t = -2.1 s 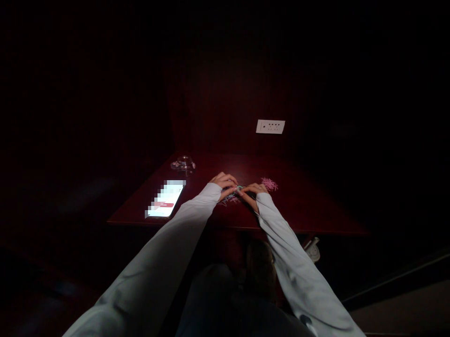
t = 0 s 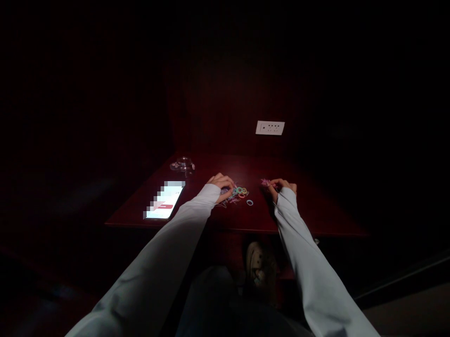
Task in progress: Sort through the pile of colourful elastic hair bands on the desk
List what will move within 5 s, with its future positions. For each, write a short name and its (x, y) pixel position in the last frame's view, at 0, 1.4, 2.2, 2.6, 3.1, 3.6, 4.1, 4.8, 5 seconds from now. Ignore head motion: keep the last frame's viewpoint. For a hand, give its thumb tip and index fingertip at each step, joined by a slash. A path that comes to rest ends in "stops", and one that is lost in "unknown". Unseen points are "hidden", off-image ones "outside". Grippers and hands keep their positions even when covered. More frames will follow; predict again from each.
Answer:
left hand: (232, 190)/(232, 192) (235, 201)/(234, 199) (236, 195)/(233, 196) (234, 187)/(232, 189) (232, 184)/(231, 186) (233, 185)/(230, 186) (233, 186)/(231, 186) (235, 190)/(232, 191) (235, 190)/(232, 191)
right hand: (266, 182)/(267, 185) (241, 199)/(237, 198) (245, 193)/(242, 194) (232, 202)/(235, 198) (232, 201)/(233, 201) (233, 199)/(234, 200) (232, 198)/(233, 200) (237, 192)/(238, 195) (237, 194)/(238, 195)

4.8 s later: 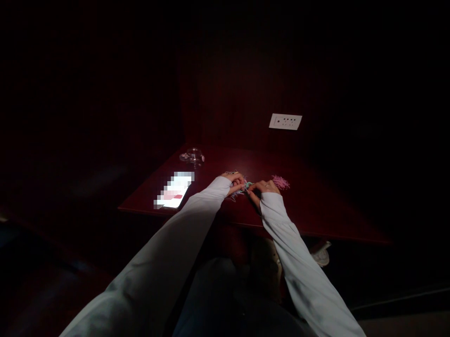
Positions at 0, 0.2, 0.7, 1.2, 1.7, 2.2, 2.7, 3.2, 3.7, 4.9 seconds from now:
left hand: (244, 186)/(241, 186) (245, 186)/(241, 187) (244, 184)/(241, 184) (247, 187)/(244, 183) (248, 186)/(244, 186) (244, 184)/(244, 184) (245, 189)/(243, 190) (245, 189)/(244, 189) (248, 196)/(245, 193) (247, 188)/(244, 189)
right hand: (246, 188)/(247, 191) (247, 190)/(247, 191) (244, 188)/(246, 184) (241, 192)/(242, 186) (245, 187)/(245, 191) (283, 182)/(286, 184) (255, 193)/(259, 191) (255, 193)/(256, 196) (253, 190)/(252, 193) (252, 186)/(250, 193)

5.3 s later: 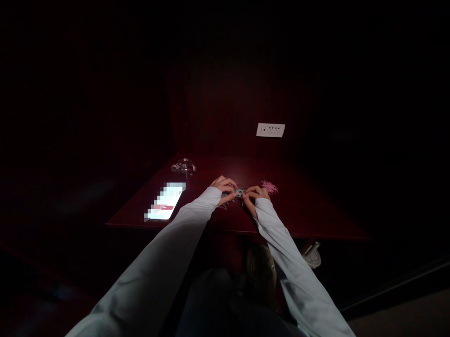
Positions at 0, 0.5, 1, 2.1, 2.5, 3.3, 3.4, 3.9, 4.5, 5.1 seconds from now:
left hand: (237, 195)/(234, 198) (232, 188)/(231, 191) (232, 188)/(230, 191) (231, 188)/(230, 192) (214, 174)/(215, 178) (225, 178)/(230, 178) (223, 177)/(230, 177) (217, 177)/(219, 182) (220, 183)/(220, 184) (222, 178)/(223, 182)
right hand: (242, 194)/(241, 199) (275, 190)/(276, 192) unknown

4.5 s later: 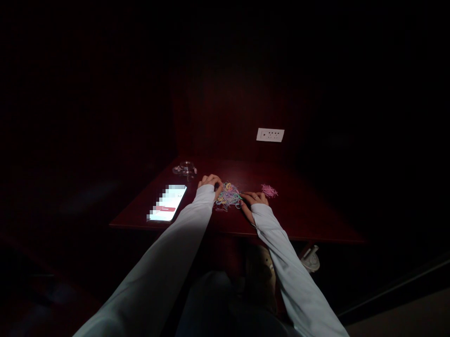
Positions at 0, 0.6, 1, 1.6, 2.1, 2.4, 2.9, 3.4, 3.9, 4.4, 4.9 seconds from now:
light pink hair band: hidden hidden hidden hidden hidden hidden hidden hidden (233, 187) (272, 184) (285, 191)
left hand: (221, 185)/(221, 186) (223, 181)/(224, 185) (224, 180)/(223, 186) (228, 186)/(230, 187) (228, 185)/(228, 189) (224, 180)/(226, 185) (228, 185)/(229, 189) (224, 180)/(224, 184) (228, 183)/(228, 188) (229, 187)/(229, 191) (229, 188)/(228, 193)
right hand: (241, 201)/(238, 193) (241, 200)/(238, 193) (227, 190)/(227, 188) (232, 187)/(231, 192) (236, 188)/(235, 195) (237, 188)/(234, 194) (232, 188)/(232, 194) (239, 189)/(237, 194) (234, 186)/(234, 190) (275, 182)/(271, 189) (291, 189)/(291, 194)

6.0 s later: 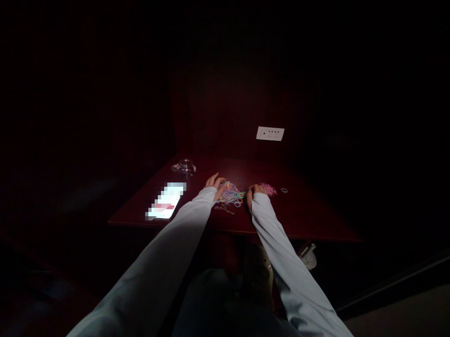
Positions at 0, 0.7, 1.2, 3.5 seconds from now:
left hand: (224, 184)/(225, 181) (223, 181)/(226, 183) (223, 186)/(230, 182) (229, 175)/(231, 178)
right hand: (248, 191)/(245, 190) (241, 199)/(228, 189) (245, 198)/(241, 194) (241, 188)/(242, 193)

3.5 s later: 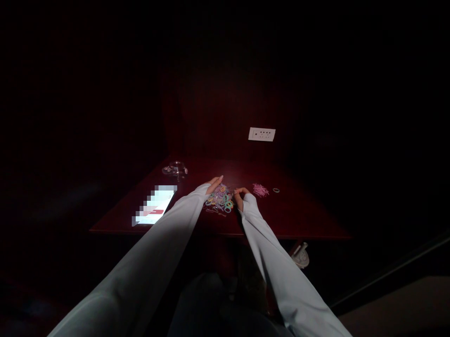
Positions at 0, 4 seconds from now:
right hand: (233, 189)/(235, 194) (231, 178)/(233, 182)

